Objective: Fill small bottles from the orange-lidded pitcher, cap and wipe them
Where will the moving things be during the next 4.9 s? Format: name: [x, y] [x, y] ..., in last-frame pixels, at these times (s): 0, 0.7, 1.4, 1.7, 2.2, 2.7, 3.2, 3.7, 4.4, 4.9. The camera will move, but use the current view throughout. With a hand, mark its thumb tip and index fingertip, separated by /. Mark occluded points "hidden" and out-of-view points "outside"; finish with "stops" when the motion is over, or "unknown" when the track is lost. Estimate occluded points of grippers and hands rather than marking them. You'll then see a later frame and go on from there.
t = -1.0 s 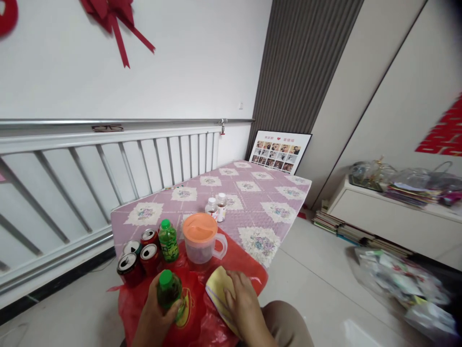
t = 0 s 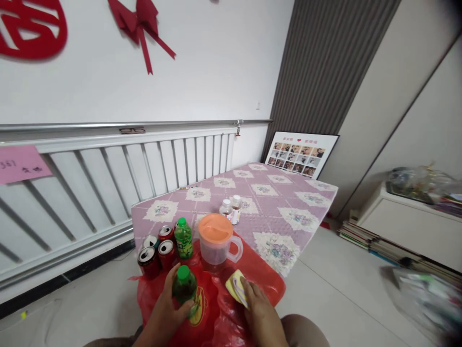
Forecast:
folded yellow cloth: [238, 288] [173, 275] [198, 292] [186, 313] [196, 292] [199, 296] [201, 304] [202, 312] [202, 314] [195, 279]
right hand: [251, 306]/[241, 281] [185, 278]/[173, 266] [206, 315]/[198, 281] outside/[189, 304] [202, 293]/[201, 261] [201, 294]/[203, 261] [203, 299]/[206, 269] [202, 299]/[202, 269] [203, 304]/[204, 272] [200, 291]/[193, 259]

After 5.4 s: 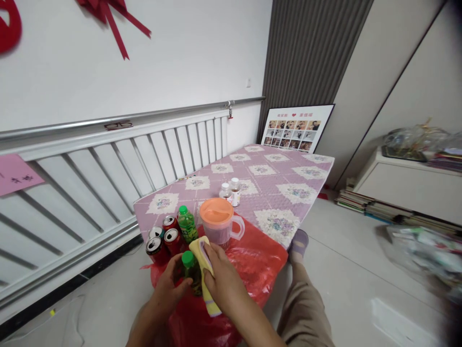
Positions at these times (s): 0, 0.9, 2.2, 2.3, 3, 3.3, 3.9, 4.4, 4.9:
folded yellow cloth: [206, 270] [207, 273] [206, 272] [211, 286] [206, 267] [195, 251] [206, 272] [213, 295] [206, 277]
right hand: [209, 272]/[202, 243] [210, 276]/[203, 247] [211, 275]/[203, 247] [214, 280]/[206, 254] [213, 280]/[199, 251] [208, 268]/[190, 244] [210, 271]/[201, 244] [215, 286]/[209, 258] [210, 282]/[203, 248]

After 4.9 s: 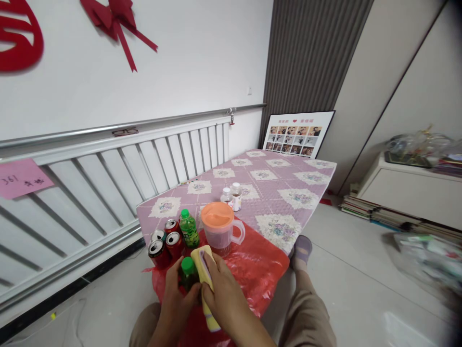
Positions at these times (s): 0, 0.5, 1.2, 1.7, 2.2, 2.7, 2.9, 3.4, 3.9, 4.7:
folded yellow cloth: [206, 280] [213, 286] [208, 280] [204, 276] [211, 289] [215, 300] [216, 298] [206, 270] [211, 291] [204, 274]
left hand: [194, 281]/[183, 260] [191, 288]/[186, 262] [194, 285]/[187, 265] [194, 285]/[188, 264] [194, 285]/[188, 264] [190, 289]/[191, 260] [189, 288]/[193, 259] [196, 282]/[188, 263] stops
right hand: [210, 285]/[203, 251] [218, 291]/[208, 259] unknown

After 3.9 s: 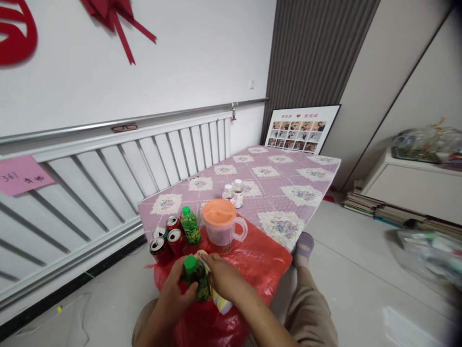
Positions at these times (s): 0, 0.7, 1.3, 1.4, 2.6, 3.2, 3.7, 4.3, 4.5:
green plastic bottle with green cap: [196, 277] [193, 275] [191, 272] [193, 274] [192, 275] [191, 271] [191, 264] [191, 271] [191, 263]
folded yellow cloth: [214, 289] [206, 273] [208, 277] [209, 275] [207, 281] [206, 278] [191, 299] [207, 275] [193, 294]
right hand: [214, 276]/[200, 253] [212, 278]/[201, 247] [223, 308]/[204, 275] [222, 300]/[206, 270] [215, 285]/[209, 259] [217, 291]/[205, 263] [207, 310]/[191, 283] [218, 287]/[209, 258] [209, 306]/[193, 276]

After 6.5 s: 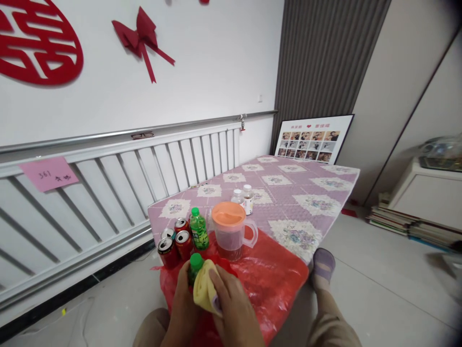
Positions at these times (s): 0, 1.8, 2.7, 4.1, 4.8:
green plastic bottle with green cap: [196, 271] [196, 271] [200, 267] [202, 278] [203, 278]
folded yellow cloth: [206, 288] [204, 298] [203, 297] [227, 298] [226, 306]
right hand: [222, 302]/[207, 268] [216, 311]/[201, 280] [216, 310]/[203, 275] [225, 282]/[225, 251] [222, 291]/[228, 262]

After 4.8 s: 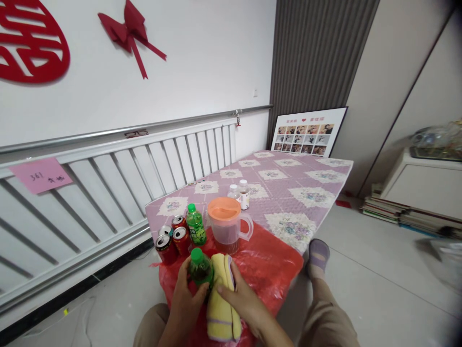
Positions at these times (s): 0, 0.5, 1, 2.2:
folded yellow cloth: [223, 297] [221, 295] [216, 300] [211, 296]

